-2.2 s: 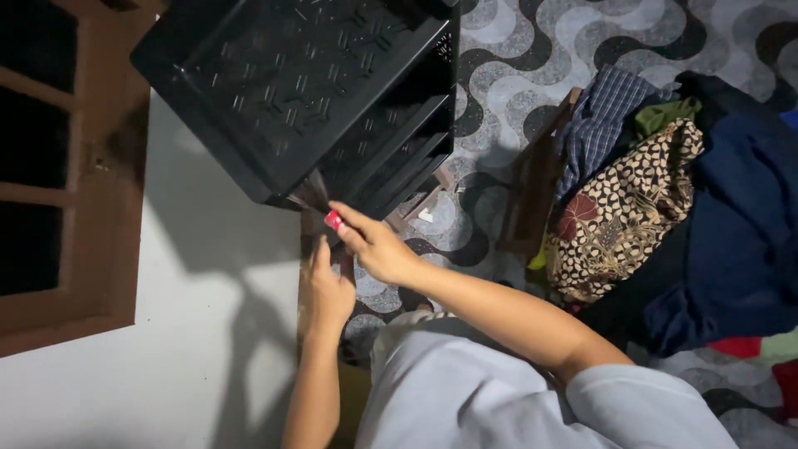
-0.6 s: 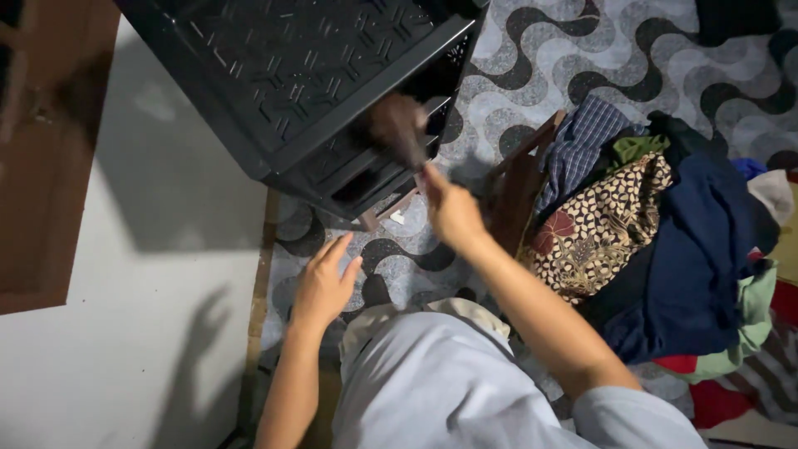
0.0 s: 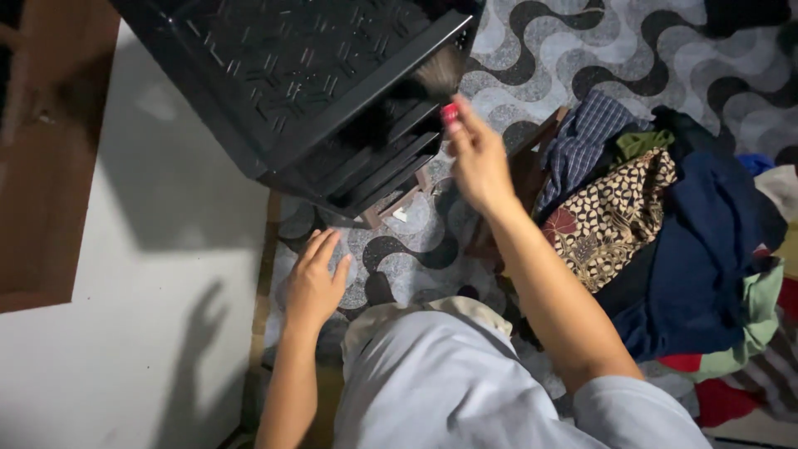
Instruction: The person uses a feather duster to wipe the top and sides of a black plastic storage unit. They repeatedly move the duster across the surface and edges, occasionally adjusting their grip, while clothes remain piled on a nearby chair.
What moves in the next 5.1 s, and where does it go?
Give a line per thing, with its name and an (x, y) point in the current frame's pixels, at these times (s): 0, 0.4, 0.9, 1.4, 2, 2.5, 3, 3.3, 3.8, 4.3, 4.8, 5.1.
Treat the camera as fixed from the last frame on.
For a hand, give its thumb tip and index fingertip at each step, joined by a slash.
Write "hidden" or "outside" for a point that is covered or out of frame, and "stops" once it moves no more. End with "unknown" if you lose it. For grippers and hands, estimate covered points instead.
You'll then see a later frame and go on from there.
brown feather duster with red handle: (438, 75) (305, 173) (427, 63) (444, 57) (315, 157) (331, 146) (433, 84) (450, 52) (457, 58) (326, 155) (390, 221) (371, 202)
right hand: (453, 123)/(453, 94) (349, 207)/(337, 179) (447, 120)/(447, 78) (465, 103)/(466, 69) (353, 203)/(341, 167) (367, 192)/(356, 161) (472, 149)/(460, 101) (485, 93)/(475, 67) (492, 99)/(484, 65) (374, 200)/(360, 165) (462, 274)/(454, 256) (417, 253)/(409, 233)

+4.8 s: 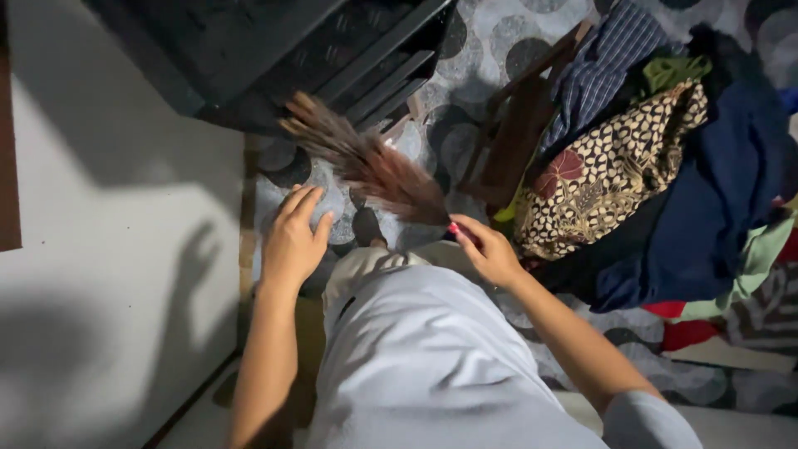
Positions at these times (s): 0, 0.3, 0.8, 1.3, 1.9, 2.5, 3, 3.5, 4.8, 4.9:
brown feather duster with red handle: (384, 172) (364, 150) (407, 109) (371, 125) (416, 99) (441, 67) (431, 140) (426, 53) (441, 108) (367, 52)
left hand: (329, 217)/(320, 192) (335, 225)/(325, 200) (329, 226)/(321, 201) (335, 223)/(328, 200) (334, 228)/(325, 204) (338, 228)/(329, 203) (337, 226)/(330, 203) (341, 219)/(334, 196) (263, 183)/(259, 166) (261, 155)/(236, 123)
right hand: (457, 235)/(450, 216) (411, 210)/(404, 188) (436, 153)/(437, 136) (397, 162)/(398, 153) (440, 153)/(445, 149) (449, 116)/(446, 113) (514, 179)/(511, 164) (454, 119)/(459, 107) (597, 183)/(584, 150) (497, 163)/(493, 121)

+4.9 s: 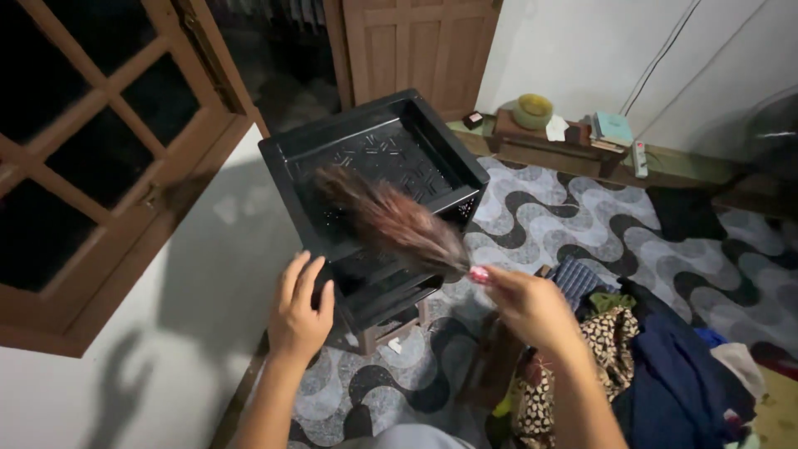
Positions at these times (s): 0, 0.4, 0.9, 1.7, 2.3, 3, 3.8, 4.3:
brown feather duster with red handle: (404, 227) (447, 151) (419, 130) (395, 130) (411, 152) (382, 176) (318, 191) (441, 289)
left hand: (330, 279)/(323, 258) (336, 264)/(336, 244) (340, 258)/(340, 245) (335, 254)/(339, 239) (332, 244)/(334, 230) (334, 248)/(334, 231) (331, 253)/(327, 241) (347, 287)/(333, 258)
right hand: (484, 296)/(480, 270) (485, 218)/(489, 211) (453, 200)/(457, 176) (441, 204)/(437, 179) (467, 211)/(460, 189) (454, 225)/(444, 204) (390, 280)/(380, 247) (493, 368)/(488, 346)

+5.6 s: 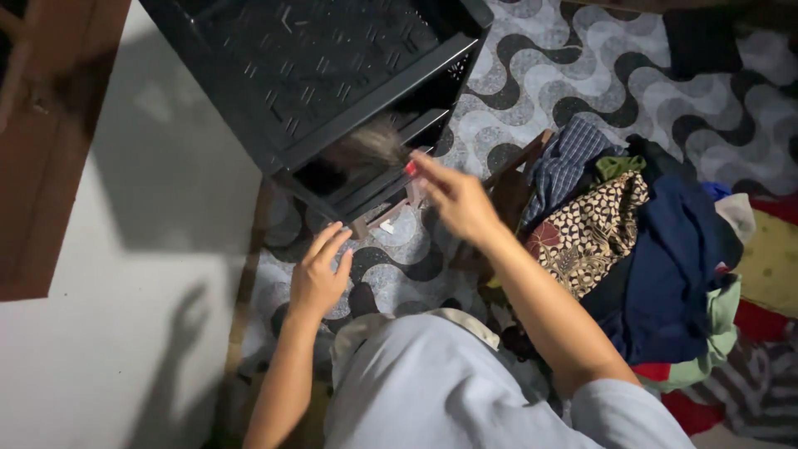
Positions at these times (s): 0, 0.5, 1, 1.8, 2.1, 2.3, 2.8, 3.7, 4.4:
brown feather duster with red handle: (372, 146) (369, 172) (426, 227) (435, 143) (367, 208) (373, 220) (369, 230) (486, 418) (648, 293)
left hand: (350, 251)/(351, 232) (349, 251)/(349, 232) (352, 264)/(352, 248) (303, 284)/(306, 268) (298, 277)/(304, 261) (303, 274)/(310, 261) (330, 287)/(339, 275) (450, 434)/(464, 426) (477, 352)/(489, 340)
right hand: (419, 189)/(411, 157) (413, 227)/(410, 206) (472, 270)/(476, 283) (445, 176)/(451, 173) (371, 243)/(382, 240) (391, 257)/(398, 254) (401, 288)/(408, 284) outside (628, 379)/(632, 362)

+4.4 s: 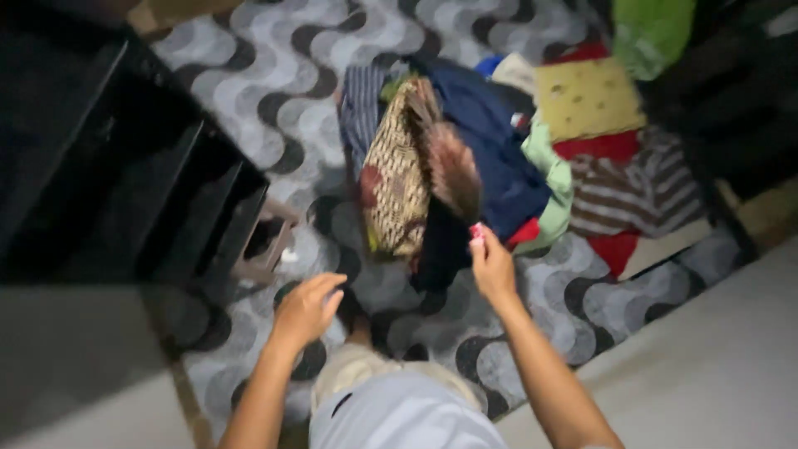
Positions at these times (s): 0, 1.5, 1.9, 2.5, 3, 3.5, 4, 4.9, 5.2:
brown feather duster with red handle: (449, 165) (368, 71) (111, 62) (41, 25) outside outside outside (157, 180) (138, 169)
left hand: (340, 296)/(345, 280) (342, 203)/(329, 174) (207, 153)/(188, 136) (25, 172)/(106, 133) (32, 129)/(39, 150) (67, 171)/(29, 165) (73, 183)/(41, 175) (78, 209)/(31, 202) (147, 228)/(95, 212)
right hand: (478, 239)/(478, 225) (426, 105)/(429, 109) (252, 63)/(236, 47) (136, 11)/(129, 8) (104, 72)/(74, 50) (137, 26)/outside (119, 116)/(92, 99) (291, 183)/(255, 166) (232, 187)/(210, 173)

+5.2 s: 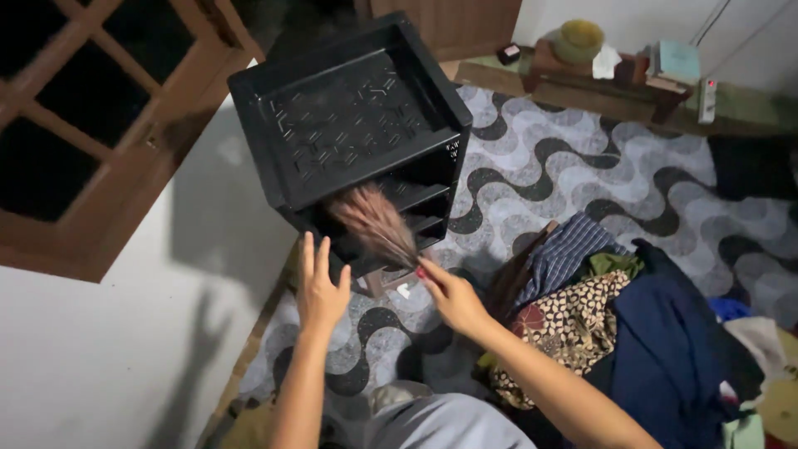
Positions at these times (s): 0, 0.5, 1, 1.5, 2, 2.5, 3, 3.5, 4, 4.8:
brown feather duster with red handle: (374, 222) (404, 200) (406, 207) (417, 183) (342, 225) (459, 234) (497, 150) (305, 157) (427, 218) (608, 343)
left hand: (346, 267)/(327, 238) (350, 301)/(336, 275) (360, 297)/(349, 269) (358, 300)/(349, 271) (362, 294)/(354, 266) (376, 293)/(367, 267) (403, 280)/(396, 252) (358, 290)/(344, 263) (360, 321)/(351, 297) (484, 412)/(501, 395)
right hand: (424, 281)/(417, 257) (433, 238)/(432, 224) (430, 260)/(427, 240) (434, 215)/(433, 197) (385, 254)/(375, 233) (512, 293)/(509, 293) (513, 220)/(515, 207) (376, 215)/(364, 183) (457, 308)/(461, 279) outside/(591, 440)

